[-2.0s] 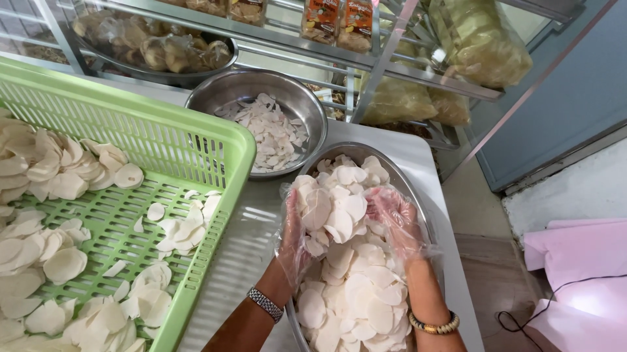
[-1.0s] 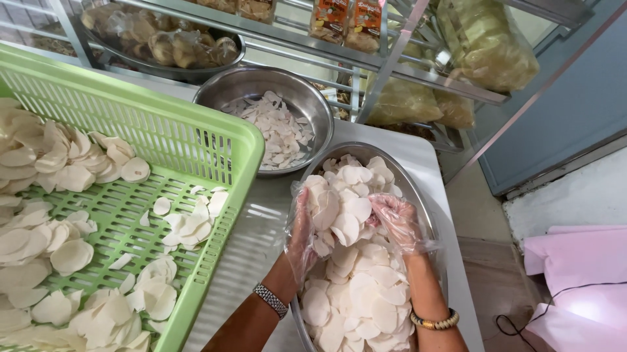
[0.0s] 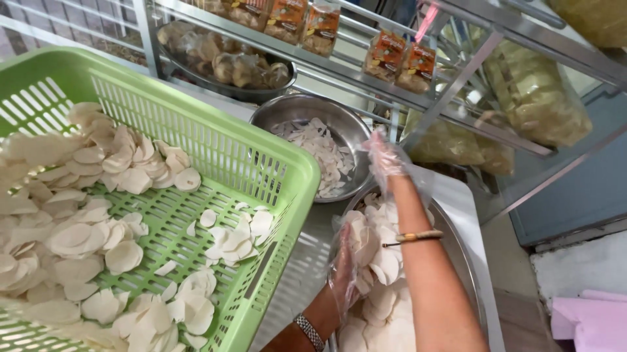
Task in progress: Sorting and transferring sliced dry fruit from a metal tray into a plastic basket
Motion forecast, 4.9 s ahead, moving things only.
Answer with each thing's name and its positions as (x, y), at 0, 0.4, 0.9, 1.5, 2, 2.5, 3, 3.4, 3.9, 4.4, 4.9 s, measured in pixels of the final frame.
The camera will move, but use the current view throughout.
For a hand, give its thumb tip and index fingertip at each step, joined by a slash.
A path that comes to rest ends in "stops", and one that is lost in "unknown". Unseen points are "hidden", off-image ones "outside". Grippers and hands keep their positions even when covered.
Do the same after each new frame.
bunch of white slices: (369, 248) (368, 246) (368, 241) (371, 244) (369, 239) (367, 240) (370, 243) (381, 246) (365, 238) (372, 240) (385, 246)
left hand: (343, 229)/(354, 221) (341, 222)/(351, 219) (344, 225)/(350, 217) (343, 215)/(367, 216) (335, 213)/(362, 215) (336, 213)/(360, 217) (341, 214)/(363, 218) (358, 214)/(377, 218) (325, 215)/(339, 217) (336, 214)/(359, 218) (367, 250)/(358, 222)
right hand: (368, 135)/(359, 143) (390, 136)/(373, 140) (357, 135)/(357, 131) (405, 237)/(410, 232) (414, 234)/(416, 233) (412, 247)/(419, 233) (420, 235)/(426, 221) (411, 237)/(410, 235) (434, 231)/(431, 234) (432, 229)/(434, 225) (447, 234)/(450, 228)

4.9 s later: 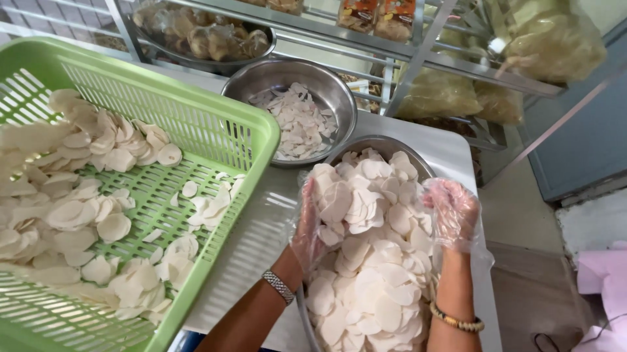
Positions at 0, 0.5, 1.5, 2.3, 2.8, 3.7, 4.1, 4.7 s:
left hand: (325, 207)/(319, 181) (313, 179)/(337, 185) (335, 207)/(320, 180) (318, 175)/(347, 184) (318, 180)/(342, 188) (310, 188)/(325, 193) (315, 200)/(325, 189) (313, 193)/(325, 190)
right hand: (426, 189)/(430, 184) (383, 202)/(385, 193) (429, 192)/(427, 178) (367, 201)/(371, 191) (371, 198)/(376, 193) (360, 225)/(365, 204) (433, 271)/(401, 197) (357, 225)/(359, 213)

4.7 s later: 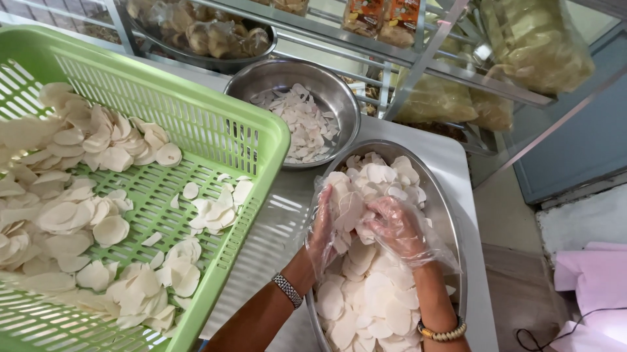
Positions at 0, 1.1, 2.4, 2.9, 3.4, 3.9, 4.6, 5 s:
left hand: (319, 191)/(329, 187) (318, 182)/(355, 184) (331, 212)/(321, 196) (322, 190)/(340, 187) (307, 192)/(329, 191) (320, 171)/(354, 190) (316, 170)/(356, 186) (315, 169)/(358, 184)
right hand: (363, 223)/(366, 211) (358, 113)/(348, 106) (356, 117)/(359, 117) (375, 183)/(378, 163) (379, 205)/(379, 197) (388, 199)/(389, 187) (363, 214)/(375, 189) (412, 201)/(416, 187)

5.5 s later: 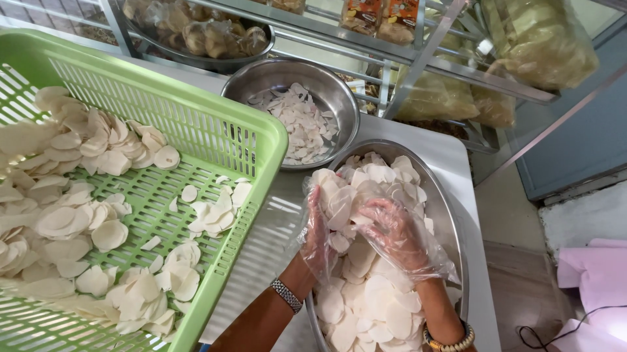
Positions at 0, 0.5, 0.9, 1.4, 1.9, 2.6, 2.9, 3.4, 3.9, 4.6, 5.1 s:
bunch of white slices: (342, 206) (348, 210) (349, 207) (349, 209) (350, 209) (346, 207) (345, 207) (345, 206) (342, 206) (340, 209) (353, 213)
left hand: (313, 180)/(347, 182) (304, 182)/(333, 184) (319, 175)/(356, 182) (320, 176)/(351, 182) (310, 183)/(338, 183) (310, 179)/(345, 183) (309, 174)/(343, 179) (311, 182)/(342, 184) (312, 174)/(352, 186) (313, 185)/(342, 205) (319, 178)/(350, 181)
right hand: (363, 228)/(360, 213) (413, 196)/(413, 193) (378, 209)/(379, 192) (380, 204)/(378, 204) (415, 196)/(418, 185) (380, 206)/(377, 202) (404, 194)/(406, 193) (404, 195)/(406, 195) (377, 118)/(365, 117) (374, 210)/(371, 203) (396, 199)/(396, 195)

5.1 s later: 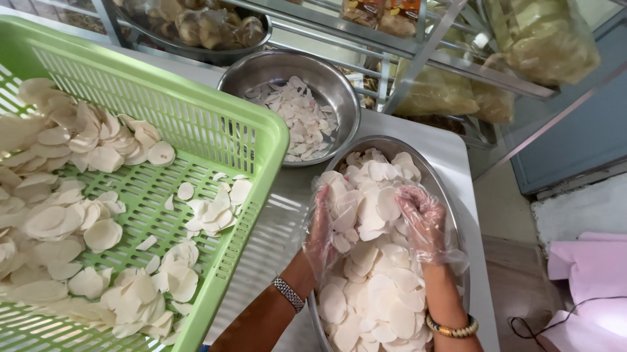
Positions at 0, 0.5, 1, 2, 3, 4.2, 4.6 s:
right hand: (399, 194)/(399, 190) (369, 211)/(370, 206) (365, 220)/(371, 199) (412, 193)/(416, 188) (420, 197)/(419, 189) (392, 196)/(390, 192) (419, 203)/(419, 193)

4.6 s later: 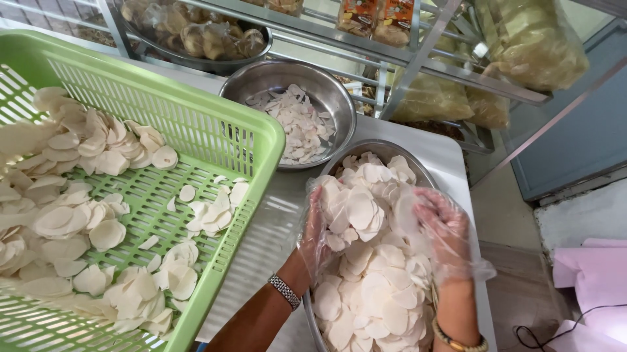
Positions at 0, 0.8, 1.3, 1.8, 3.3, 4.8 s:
left hand: (321, 181)/(344, 181) (323, 183)/(346, 184) (325, 186)/(345, 184) (325, 188)/(348, 192) (333, 187)/(354, 194) (317, 191)/(337, 194)
right hand: (415, 206)/(414, 196) (394, 201)/(400, 193) (377, 195)/(375, 194) (343, 145)/(342, 146) (372, 202)/(372, 194) (377, 201)/(376, 193)

